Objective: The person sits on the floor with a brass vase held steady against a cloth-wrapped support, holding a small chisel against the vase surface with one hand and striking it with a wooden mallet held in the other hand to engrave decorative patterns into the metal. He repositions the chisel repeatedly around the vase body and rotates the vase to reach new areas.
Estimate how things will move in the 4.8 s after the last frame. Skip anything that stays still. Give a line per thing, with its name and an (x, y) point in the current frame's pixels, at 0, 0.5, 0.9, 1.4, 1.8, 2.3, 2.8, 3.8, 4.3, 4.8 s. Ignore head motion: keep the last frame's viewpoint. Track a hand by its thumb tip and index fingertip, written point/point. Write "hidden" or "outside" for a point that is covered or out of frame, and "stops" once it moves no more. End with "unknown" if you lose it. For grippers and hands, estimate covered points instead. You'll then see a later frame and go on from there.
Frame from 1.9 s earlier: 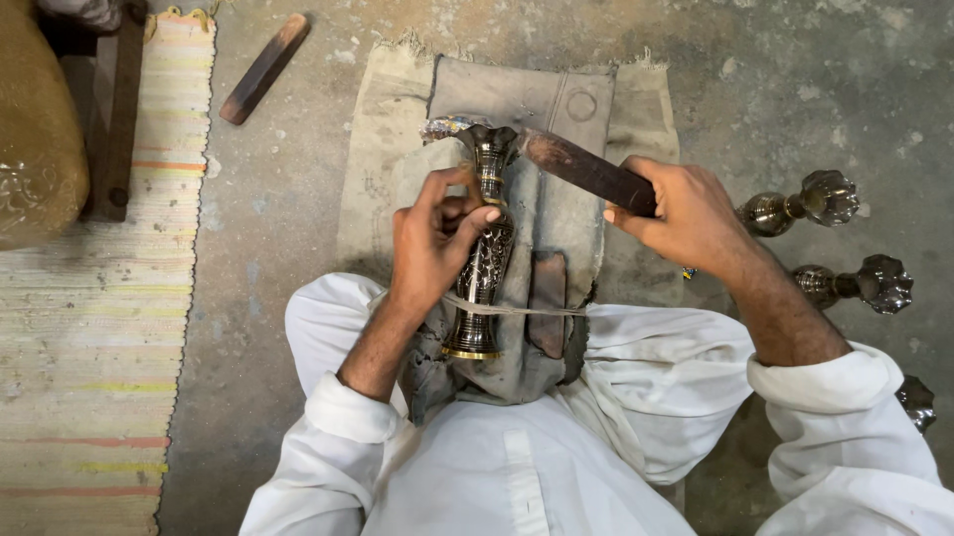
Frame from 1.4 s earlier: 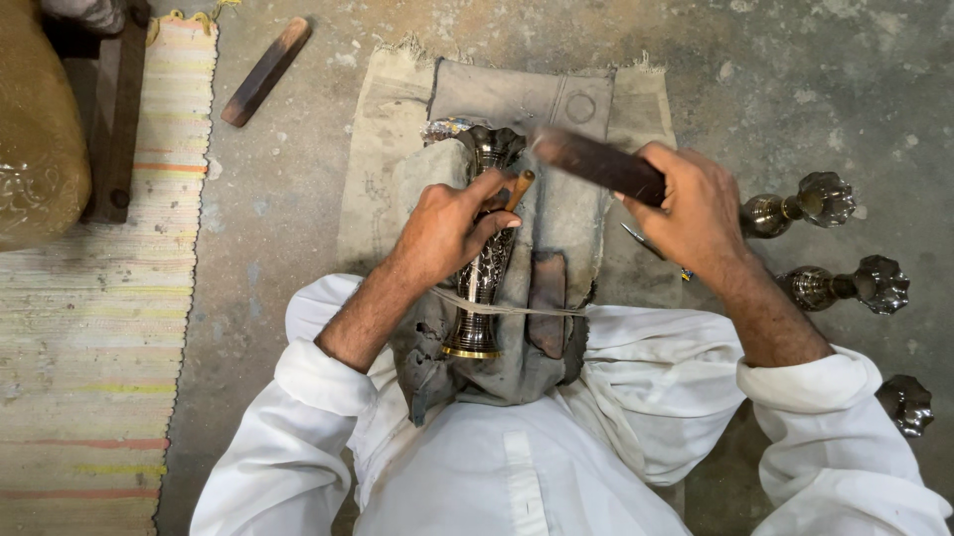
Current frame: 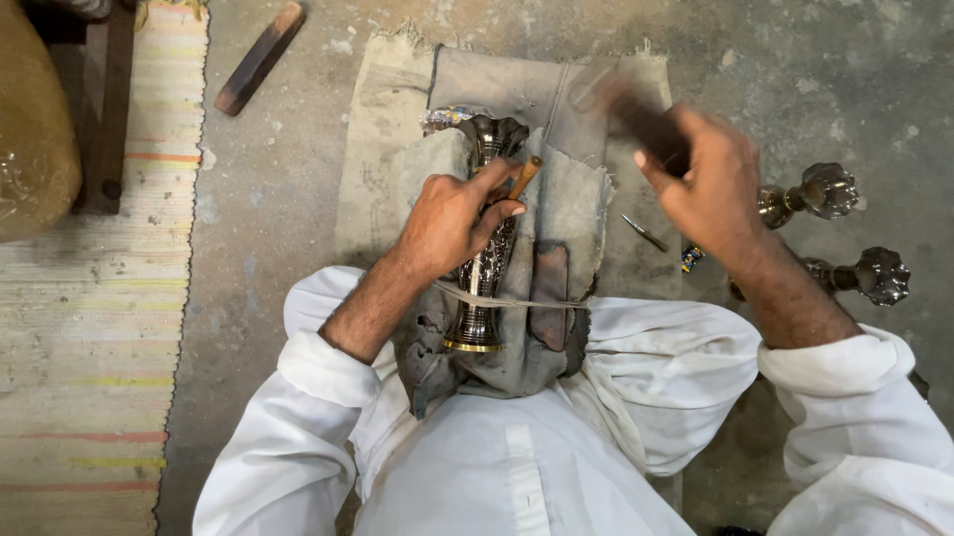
long dark wooden mallet stick: (663, 141) (678, 157) (673, 180) (635, 149) (646, 147) (670, 154) (672, 176) (626, 234) (652, 174) (644, 142)
small orange-handled chisel: (517, 185) (516, 187) (480, 176) (492, 208) (495, 204) (492, 211) (488, 205) (505, 198) stops
left hand: (522, 207)/(513, 171) (520, 209)/(514, 173) (498, 203)/(484, 169) (500, 224)/(484, 191) (505, 222)/(485, 189) (508, 220)/(488, 187) (497, 218)/(486, 190) (513, 222)/(503, 178) stops
right hand: (638, 159)/(662, 145) (678, 173)/(670, 149) (666, 193)/(654, 174) (636, 164)/(643, 143) (644, 163)/(634, 138) (659, 166)/(643, 141) (659, 186)/(648, 167) (603, 273)/(611, 257) (642, 177)/(641, 158) (636, 172)/(648, 156)

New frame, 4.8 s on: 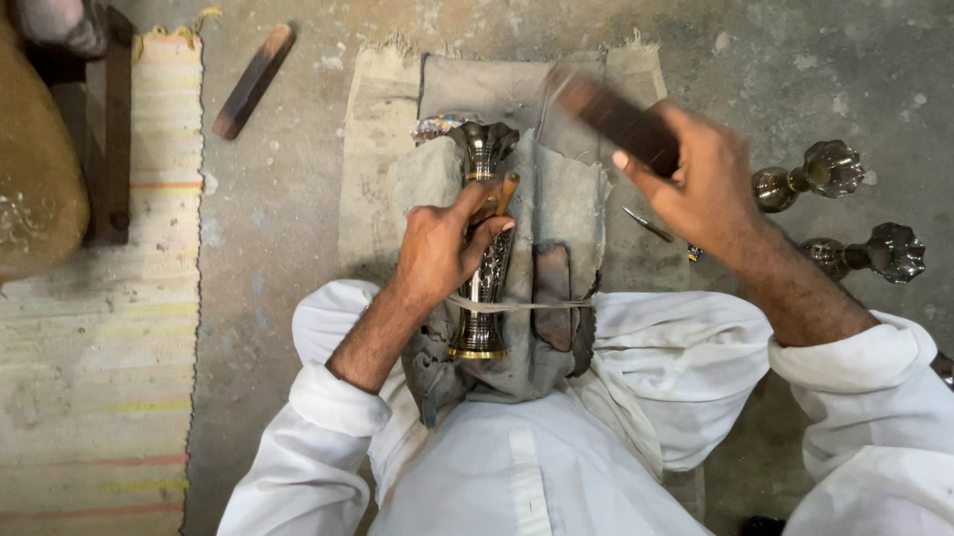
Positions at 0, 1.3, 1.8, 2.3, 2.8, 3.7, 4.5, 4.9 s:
long dark wooden mallet stick: (638, 134) (613, 228) (591, 254) (641, 219) (653, 191) (681, 176) (602, 307) (605, 284)
small orange-handled chisel: (504, 199) (519, 236) (512, 237) (517, 233) (519, 231) (521, 233) (499, 224) (529, 248)
left hand: (510, 221)/(493, 184) (522, 257)/(526, 214) (514, 259)/(510, 223) (514, 252)/(510, 222) (516, 252)/(514, 218) (520, 256)/(517, 221) (497, 256)/(507, 212) (520, 270)/(537, 239)
right hand: (632, 164)/(643, 147) (608, 259)/(622, 236) (583, 290)/(596, 276) (636, 226)/(641, 205) (631, 224)/(649, 207) (641, 222)/(654, 204) (577, 312)/(575, 302) (591, 315)/(605, 297)

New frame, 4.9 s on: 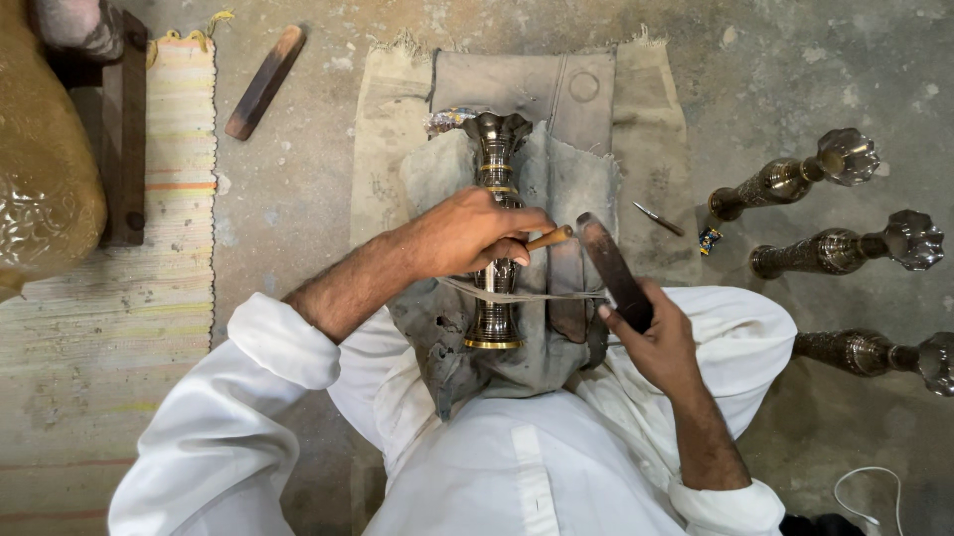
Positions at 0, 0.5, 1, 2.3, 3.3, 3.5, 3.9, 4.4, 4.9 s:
long dark wooden mallet stick: (617, 278) (661, 254) (649, 265) (751, 256) (639, 277) (629, 272) (698, 272) (638, 282) (651, 282)
right hand: (603, 309)/(616, 292) (654, 279)/(671, 242) (646, 275)/(667, 247) (664, 265)/(688, 253) (631, 299)/(661, 266) (624, 299)/(650, 275) (632, 300)/(660, 272) (632, 298)/(658, 275) (646, 301)/(667, 278)

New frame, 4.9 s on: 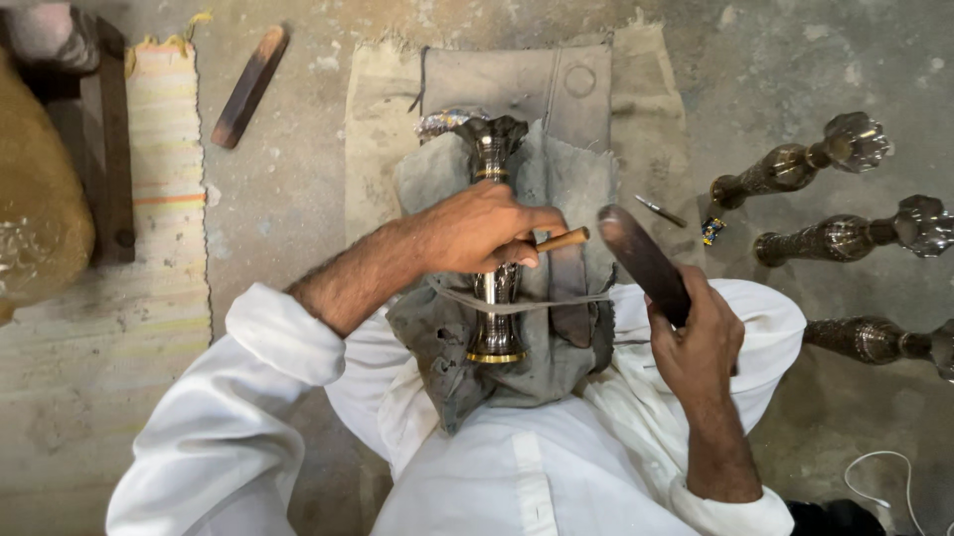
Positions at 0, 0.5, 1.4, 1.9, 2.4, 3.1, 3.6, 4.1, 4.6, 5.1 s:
long dark wooden mallet stick: (656, 278) (626, 291) (639, 293) (653, 301) (637, 293) (642, 293) (667, 292) (612, 305) (528, 340) (525, 316)
small orange-handled chisel: (555, 243) (554, 250) (553, 263) (554, 262) (553, 260) (552, 259) (550, 260) (483, 199) (452, 184) (443, 188)
left hand: (540, 267)/(563, 234) (544, 273)/(561, 239) (537, 286)/(562, 254) (537, 283)/(556, 248) (540, 282)/(559, 251) (539, 281)/(563, 251) (534, 280)/(560, 245) (492, 225)/(496, 182) (468, 213)/(460, 181) (462, 215)/(451, 182)
right hand: (651, 298)/(673, 273) (608, 326)/(621, 298) (638, 314)/(664, 286) (637, 318)/(658, 290) (640, 313)/(664, 292) (641, 310)/(667, 287) (656, 309)/(679, 299) (584, 336)/(602, 316) (520, 364)/(543, 330) (526, 356)/(539, 328)

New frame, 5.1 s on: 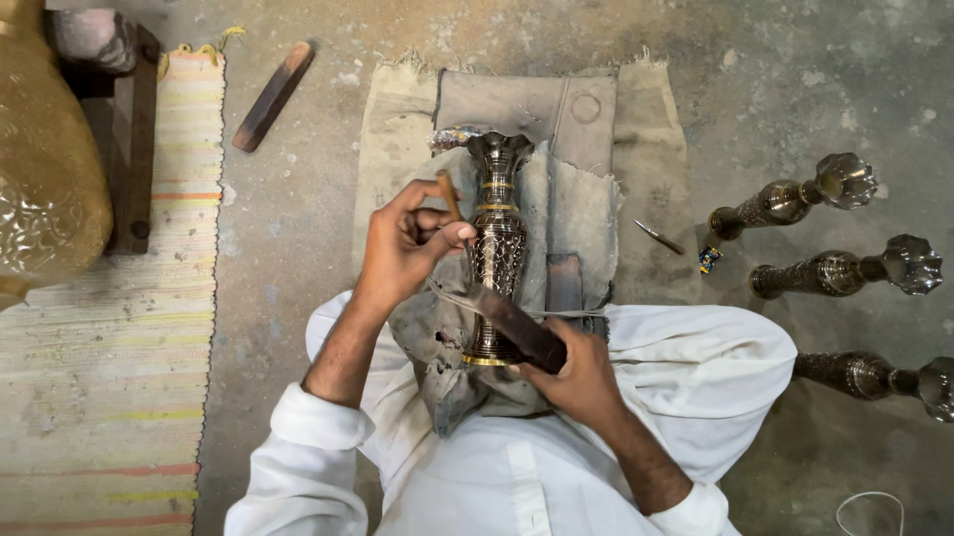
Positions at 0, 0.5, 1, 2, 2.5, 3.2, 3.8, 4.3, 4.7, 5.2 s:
long dark wooden mallet stick: (522, 331) (630, 296) (646, 228) (674, 240) (645, 233) (636, 152) (637, 140) (653, 139) (654, 134) (677, 151)
small orange-handled chisel: (450, 199) (538, 216) (542, 216) (547, 217) (502, 196) (496, 211) (498, 211) (500, 212) (501, 210) (478, 214)
left hand: (466, 226)/(458, 195) (532, 239)/(539, 203) (536, 238)/(540, 205) (540, 241)/(550, 206) (513, 222)/(503, 179) (514, 232)/(488, 204) (513, 229)/(488, 200) (515, 230)/(491, 195) (515, 230)/(493, 194) (503, 225)/(482, 199)
right hand: (520, 369)/(535, 343) (611, 312)/(609, 284) (660, 250)/(672, 208) (680, 255)/(687, 220) (640, 267)/(658, 237) (639, 156)/(629, 130) (642, 156)/(622, 129) (635, 149)/(626, 122) (639, 148)/(628, 115) (670, 173)/(652, 141)

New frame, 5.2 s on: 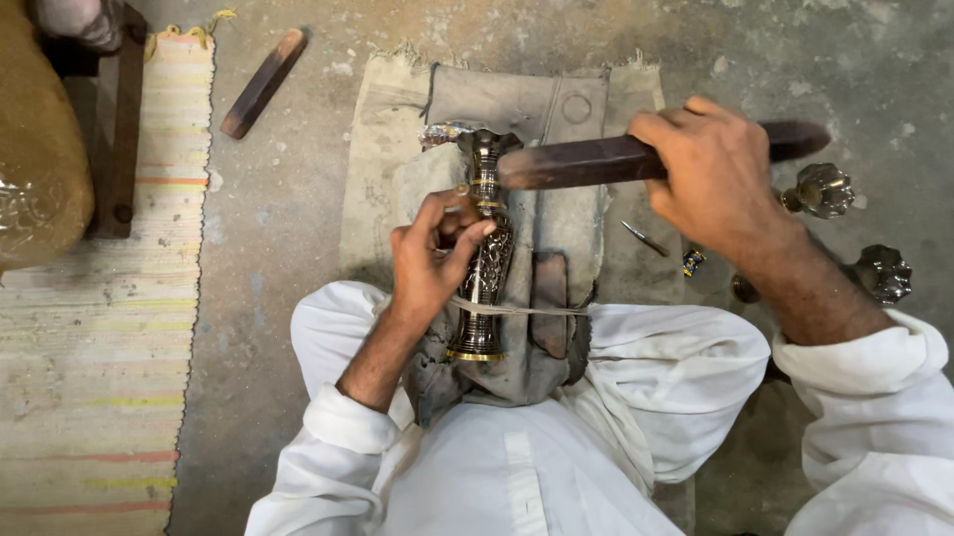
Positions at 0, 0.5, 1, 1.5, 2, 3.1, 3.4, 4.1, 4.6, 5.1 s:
long dark wooden mallet stick: (663, 155) (641, 174) (637, 163) (635, 174) (629, 158) (634, 194) (637, 187) (638, 190) (642, 206) (645, 196)
small orange-handled chisel: (467, 210) (503, 216) (504, 216) (504, 217) (508, 216) (511, 224) stops
left hand: (491, 222)/(471, 195) (510, 238)/(495, 203) (508, 240)/(493, 205) (511, 239)/(496, 205) (511, 239)/(499, 201) (510, 249)/(509, 211) stops
right hand: (656, 177)/(640, 145) (643, 181)/(639, 159) (641, 185)/(632, 161) (624, 186)/(627, 161) (628, 172)/(637, 153) (638, 211)/(645, 195) (637, 213)/(639, 196) (627, 215)/(635, 196) (628, 212)/(640, 193) (640, 210)/(655, 190)

